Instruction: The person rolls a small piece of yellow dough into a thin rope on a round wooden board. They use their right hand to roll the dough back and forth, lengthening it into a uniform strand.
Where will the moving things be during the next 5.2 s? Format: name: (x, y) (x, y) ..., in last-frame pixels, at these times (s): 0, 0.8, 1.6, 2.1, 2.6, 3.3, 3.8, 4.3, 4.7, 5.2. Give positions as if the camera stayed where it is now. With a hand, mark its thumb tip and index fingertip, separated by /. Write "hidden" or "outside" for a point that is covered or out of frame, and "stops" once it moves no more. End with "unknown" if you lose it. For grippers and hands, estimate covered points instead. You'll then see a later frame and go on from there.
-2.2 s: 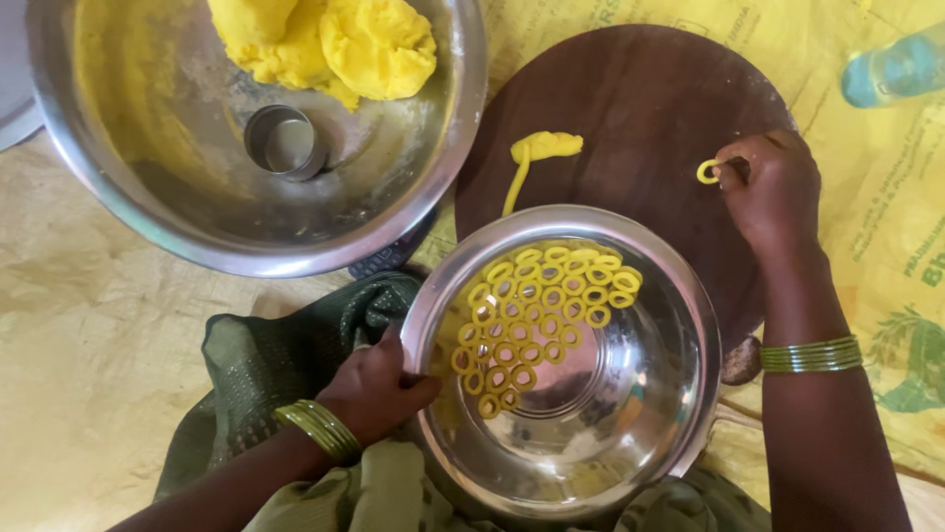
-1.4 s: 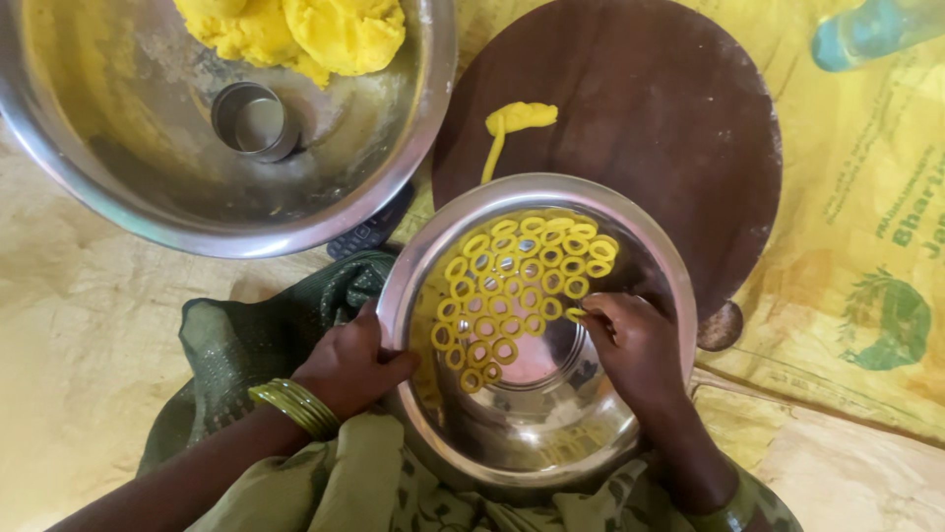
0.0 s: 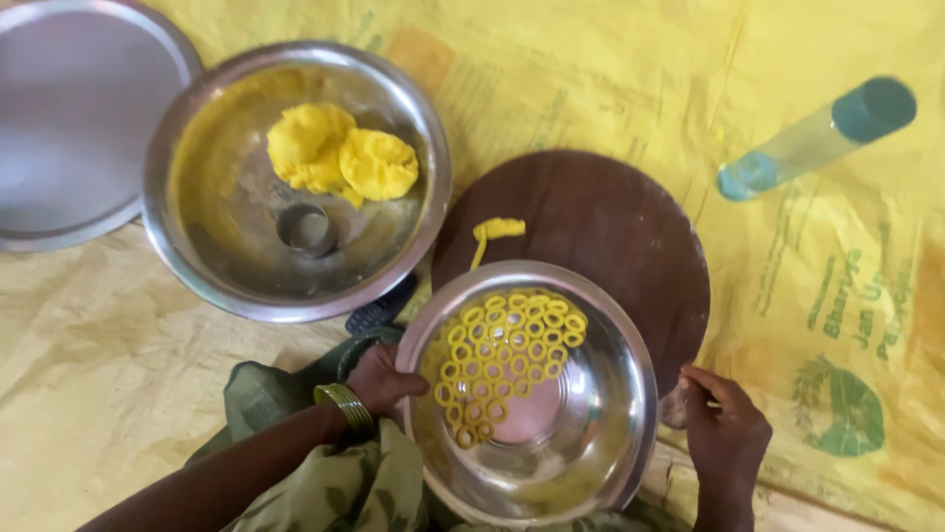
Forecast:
small steel bowl of dough rings: (527, 396) (593, 109) (551, 104) stops
thin yellow dough rope: (478, 253) (478, 253) (498, 274) (508, 284) (549, 334) (546, 325) (546, 325) (537, 320) (556, 338) (570, 290)
left hand: (426, 385)/(429, 373) (526, 152)/(517, 150) (522, 247)/(521, 203) (495, 310)/(489, 278) (513, 360)/(518, 333) (501, 436)/(516, 425) (494, 443)/(535, 424) (435, 412)/(431, 389) (432, 413)/(430, 389) (440, 416)/(437, 399)
right hand: (686, 381)/(691, 368) (630, 338)/(641, 320) (619, 329)/(629, 311) (627, 377)/(637, 345) (712, 386)/(727, 374) (729, 379)/(641, 330) (819, 410)/(787, 368) (554, 336)/(562, 318) (582, 352)/(582, 329) (546, 285)/(586, 246)

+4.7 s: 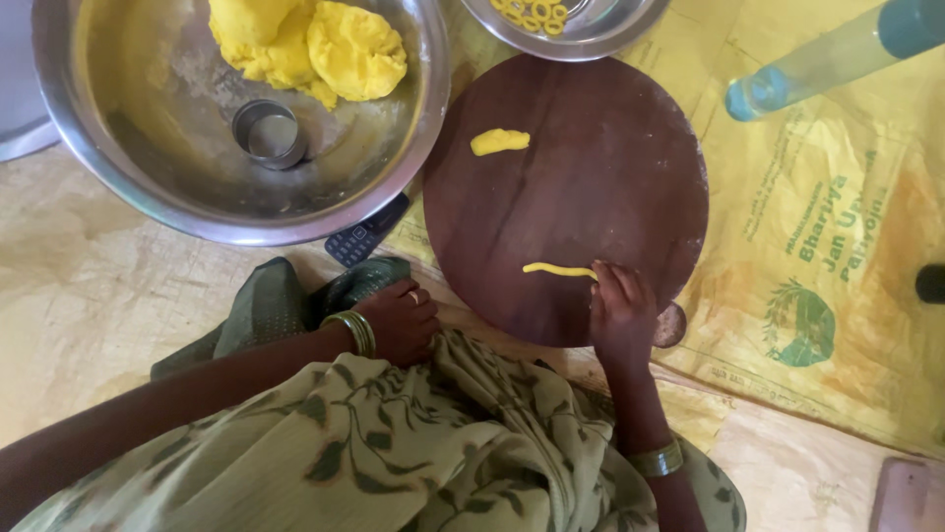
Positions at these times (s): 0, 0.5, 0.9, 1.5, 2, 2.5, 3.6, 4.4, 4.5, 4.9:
thin yellow dough rope: (564, 270) (578, 219) (571, 218) (573, 211) (563, 274) (568, 235) (565, 259) (569, 255) (569, 228) (567, 275)
right hand: (595, 286)/(596, 261) (554, 213)/(601, 169) (543, 216)/(589, 164) (550, 197)/(598, 149) (527, 342)/(546, 276) (524, 275)/(544, 207) (502, 314)/(520, 243) (517, 279)/(540, 215) (529, 226)/(557, 168) (534, 351)/(551, 276)

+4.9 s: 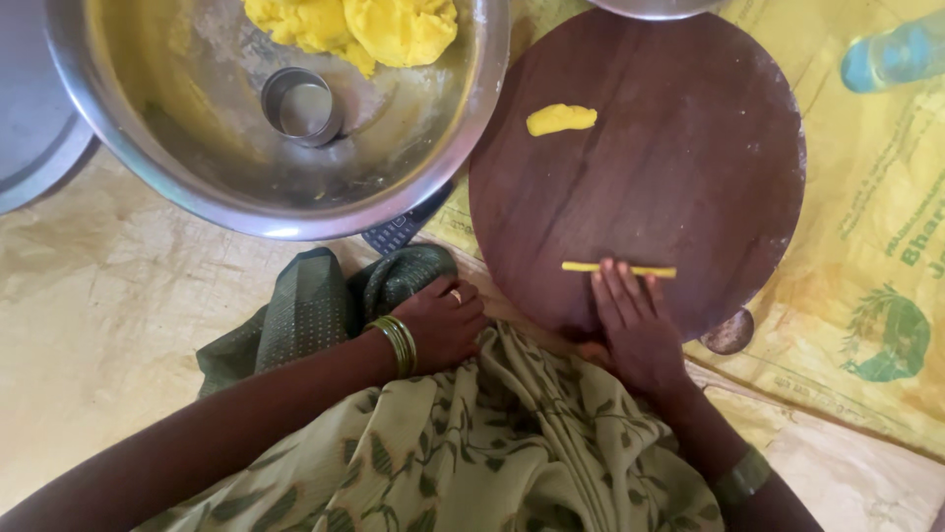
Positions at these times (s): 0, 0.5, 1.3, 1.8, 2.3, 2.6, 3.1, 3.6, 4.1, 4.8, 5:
thin yellow dough rope: (619, 269) (624, 214) (630, 228) (621, 245) (616, 287) (627, 252) (619, 299) (645, 221) (642, 252) (664, 209) (658, 213)
right hand: (575, 350)/(601, 270) (568, 241)/(605, 167) (602, 240)/(647, 172) (598, 274)/(635, 208) (597, 356)/(633, 291) (613, 287)/(659, 221) (618, 378)/(644, 306) (658, 240)/(711, 181) (654, 286)/(700, 229) (699, 245)/(748, 188) (671, 267)/(714, 208)

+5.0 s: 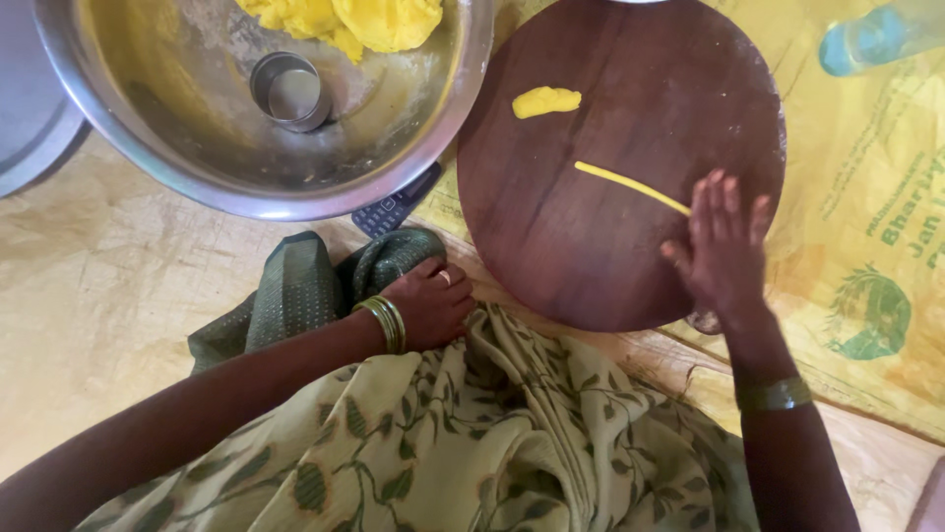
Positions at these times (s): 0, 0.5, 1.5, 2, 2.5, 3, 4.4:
thin yellow dough rope: (647, 191) (642, 192) (655, 169) (658, 161) (683, 189) (656, 234) (653, 223)
right hand: (660, 244)/(702, 184) (669, 237)/(706, 180) (707, 223)/(732, 186) (718, 200)/(723, 194) (670, 202)/(723, 152) (592, 300)/(634, 235) (594, 293)/(623, 221)

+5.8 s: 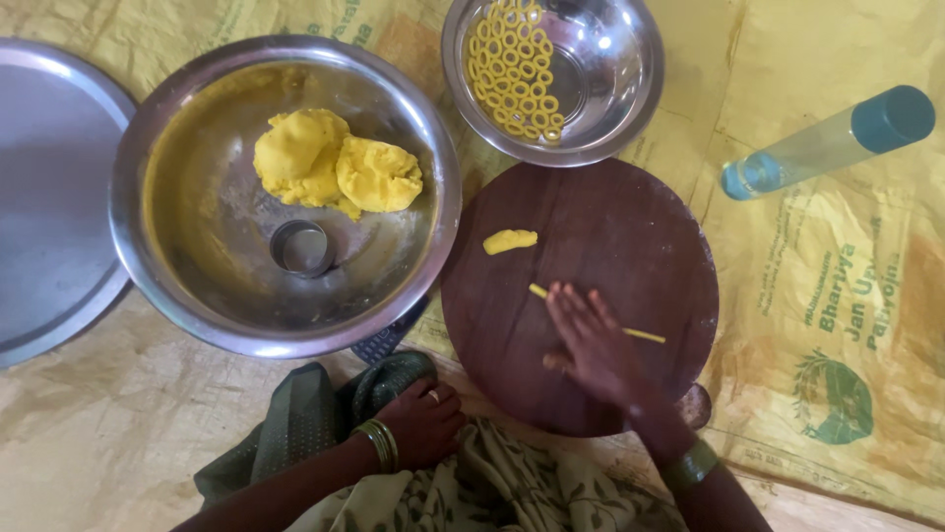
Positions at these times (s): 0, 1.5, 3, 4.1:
right hand: (544, 359)/(553, 295) (528, 346)/(532, 281) (522, 367)/(516, 300) (515, 368)/(508, 301)

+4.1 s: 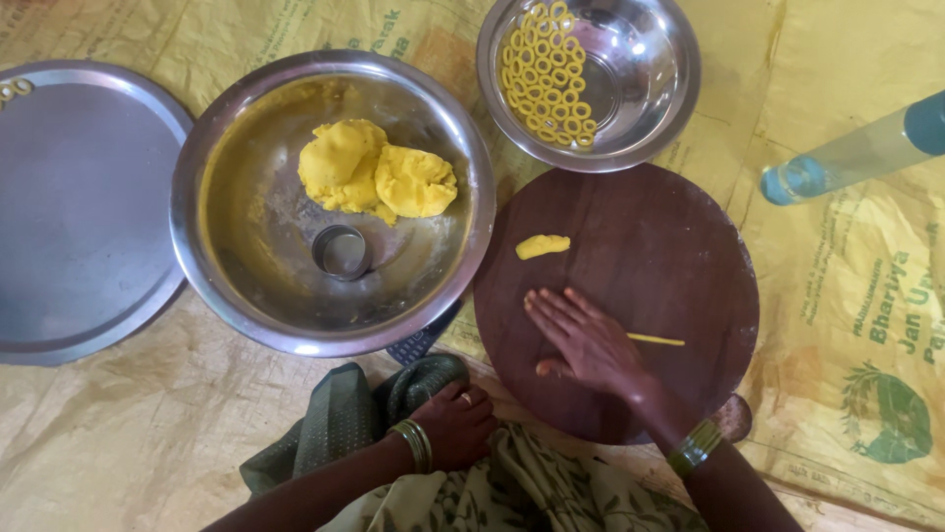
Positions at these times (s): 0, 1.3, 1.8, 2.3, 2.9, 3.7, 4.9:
thin yellow dough rope: (610, 331) (600, 340) (594, 326) (596, 326) (622, 327) (630, 292) (629, 313)
right hand: (538, 370)/(532, 304) (524, 372)/(516, 307) (651, 328)/(664, 298) (665, 347)/(668, 338) (703, 346)/(708, 330) (571, 297)/(610, 249) (562, 342)/(593, 290)

